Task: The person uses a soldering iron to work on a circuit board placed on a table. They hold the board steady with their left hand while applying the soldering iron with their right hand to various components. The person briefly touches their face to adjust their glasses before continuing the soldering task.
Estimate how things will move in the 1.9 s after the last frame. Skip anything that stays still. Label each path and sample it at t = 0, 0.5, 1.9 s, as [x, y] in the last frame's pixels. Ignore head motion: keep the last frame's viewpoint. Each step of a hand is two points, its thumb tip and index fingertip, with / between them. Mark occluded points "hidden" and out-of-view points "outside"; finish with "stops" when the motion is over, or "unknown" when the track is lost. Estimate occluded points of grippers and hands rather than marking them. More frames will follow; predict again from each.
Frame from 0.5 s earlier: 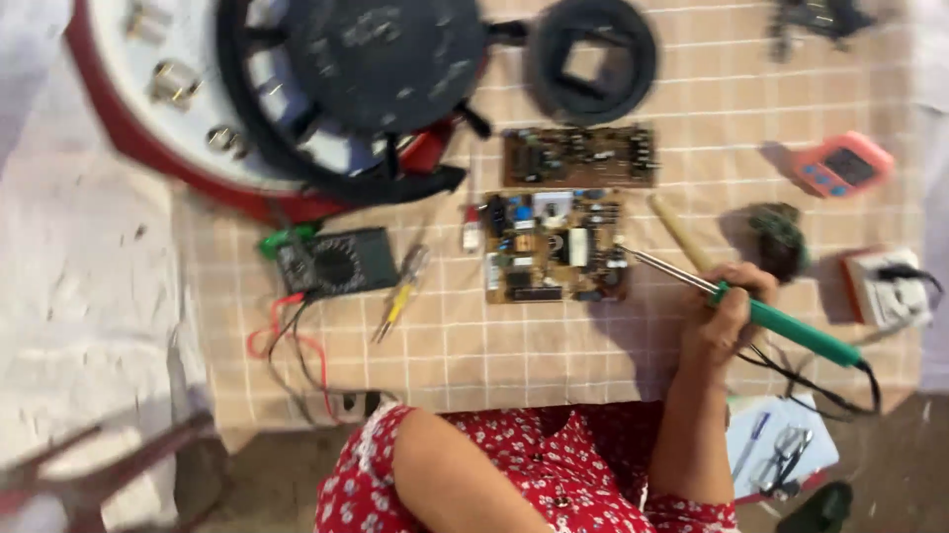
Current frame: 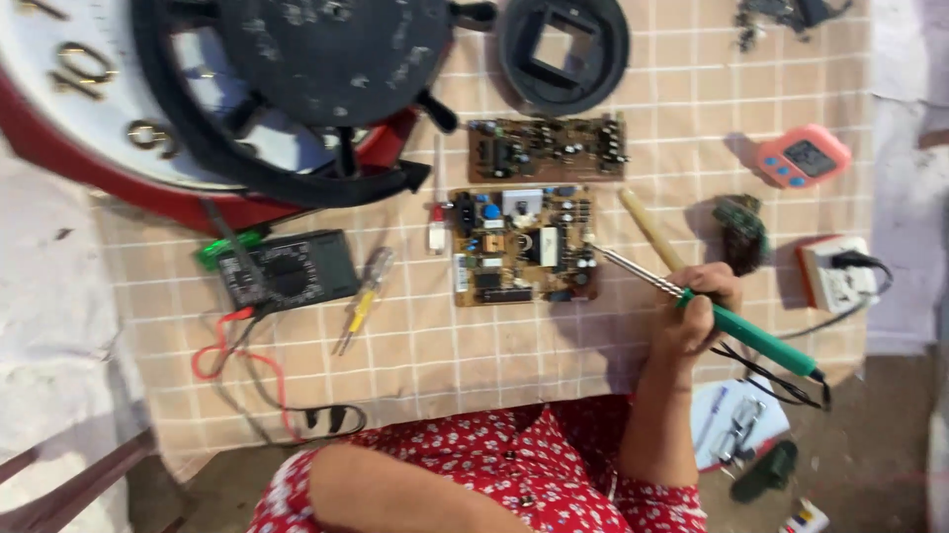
green-handled soldering iron: [707, 311] [714, 306] [738, 210]
right hand: [711, 298]/[704, 293] [713, 295]/[702, 292] [731, 234]/[723, 224]

